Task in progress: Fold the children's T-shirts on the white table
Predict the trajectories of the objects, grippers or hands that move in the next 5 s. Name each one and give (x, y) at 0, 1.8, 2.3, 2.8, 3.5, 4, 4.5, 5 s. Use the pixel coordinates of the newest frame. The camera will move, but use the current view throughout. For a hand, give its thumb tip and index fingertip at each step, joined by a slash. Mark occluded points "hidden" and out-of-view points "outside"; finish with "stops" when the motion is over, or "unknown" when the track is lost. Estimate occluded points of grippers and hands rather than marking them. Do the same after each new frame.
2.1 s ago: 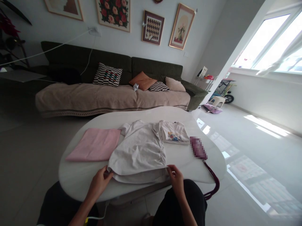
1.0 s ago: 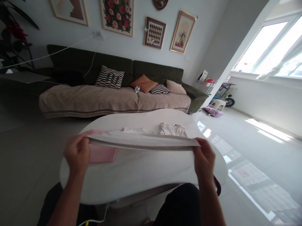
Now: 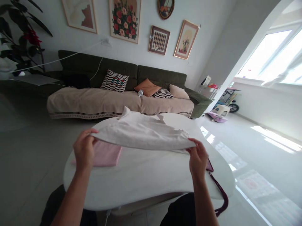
light grey T-shirt with blue lettering: (142, 132) (141, 160) (141, 164) (140, 163) (137, 164) (139, 162) (145, 164) (144, 165)

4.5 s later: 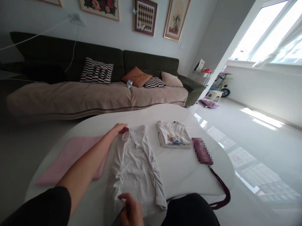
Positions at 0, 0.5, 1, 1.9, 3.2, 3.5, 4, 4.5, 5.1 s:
light grey T-shirt with blue lettering: (136, 169) (136, 170) (132, 171) (135, 169) (131, 176) (132, 168) (135, 158) (134, 172) (136, 170)
left hand: (130, 125)/(129, 125) (136, 140)/(136, 134) (137, 140)/(131, 129) (148, 136)/(145, 127) (120, 154)/(124, 152) (118, 148)/(119, 147) (120, 140)/(120, 136) (115, 161)/(121, 159) (137, 155)/(136, 148)
right hand: (121, 209)/(120, 199) (123, 212)/(120, 202) (148, 179)/(150, 165) (149, 213)/(152, 187) (150, 151)/(151, 149) (150, 145)/(151, 143) (157, 138)/(158, 136) (147, 195)/(141, 189) (147, 189)/(146, 176)

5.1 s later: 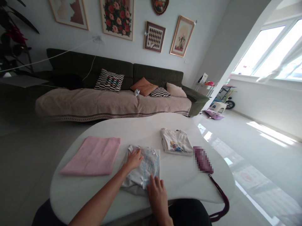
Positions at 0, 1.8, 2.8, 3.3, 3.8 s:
light grey T-shirt with blue lettering: (143, 168) (149, 167) (184, 136) (179, 140) (178, 145)
pink T-shirt with colorful print: (93, 156) (93, 156) (93, 156) (95, 155) (114, 173)
left hand: (143, 157)/(142, 151) (130, 172)/(126, 163) (165, 149)/(162, 143) (103, 162)/(100, 158) (124, 199)/(125, 190)
right hand: (151, 188)/(150, 177) (160, 174)/(159, 168) (174, 148)/(175, 141) (173, 151)/(173, 146) (139, 169)/(138, 162)

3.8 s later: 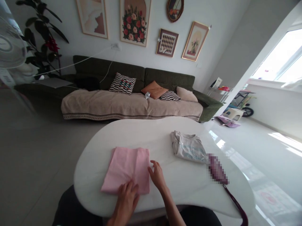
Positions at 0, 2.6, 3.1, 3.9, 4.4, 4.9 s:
pink T-shirt with colorful print: (127, 169) (173, 200) (168, 194) (162, 186) (156, 172) (149, 123)
left hand: (136, 195)/(137, 188) (131, 175)/(126, 173) unknown
right hand: (151, 169)/(150, 162) (247, 200)/(254, 201) unknown

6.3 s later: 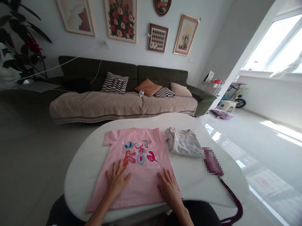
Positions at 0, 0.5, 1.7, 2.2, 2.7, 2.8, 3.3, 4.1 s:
right hand: (161, 185)/(159, 174) (157, 186)/(156, 174) (157, 186)/(156, 174) (158, 173)/(156, 169) (159, 137)/(161, 136) (159, 137)/(162, 136) (163, 129)/(164, 128) (152, 161)/(154, 153)

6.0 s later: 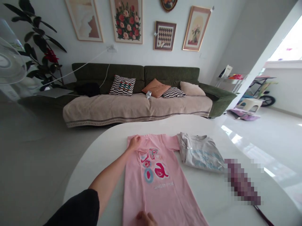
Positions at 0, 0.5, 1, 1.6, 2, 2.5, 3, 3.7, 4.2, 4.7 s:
pink T-shirt with colorful print: (156, 181) (154, 178) (152, 181) (152, 181) (146, 180) (139, 179) (141, 184) (140, 173) stops
left hand: (139, 138)/(140, 137) (135, 142)/(133, 136) (146, 157)/(144, 148) (140, 168)/(139, 157) (140, 168)/(139, 157) (139, 169)/(139, 158) (141, 168)/(140, 158) (146, 137)/(145, 135) (146, 136)/(144, 136) (156, 135)/(153, 136)

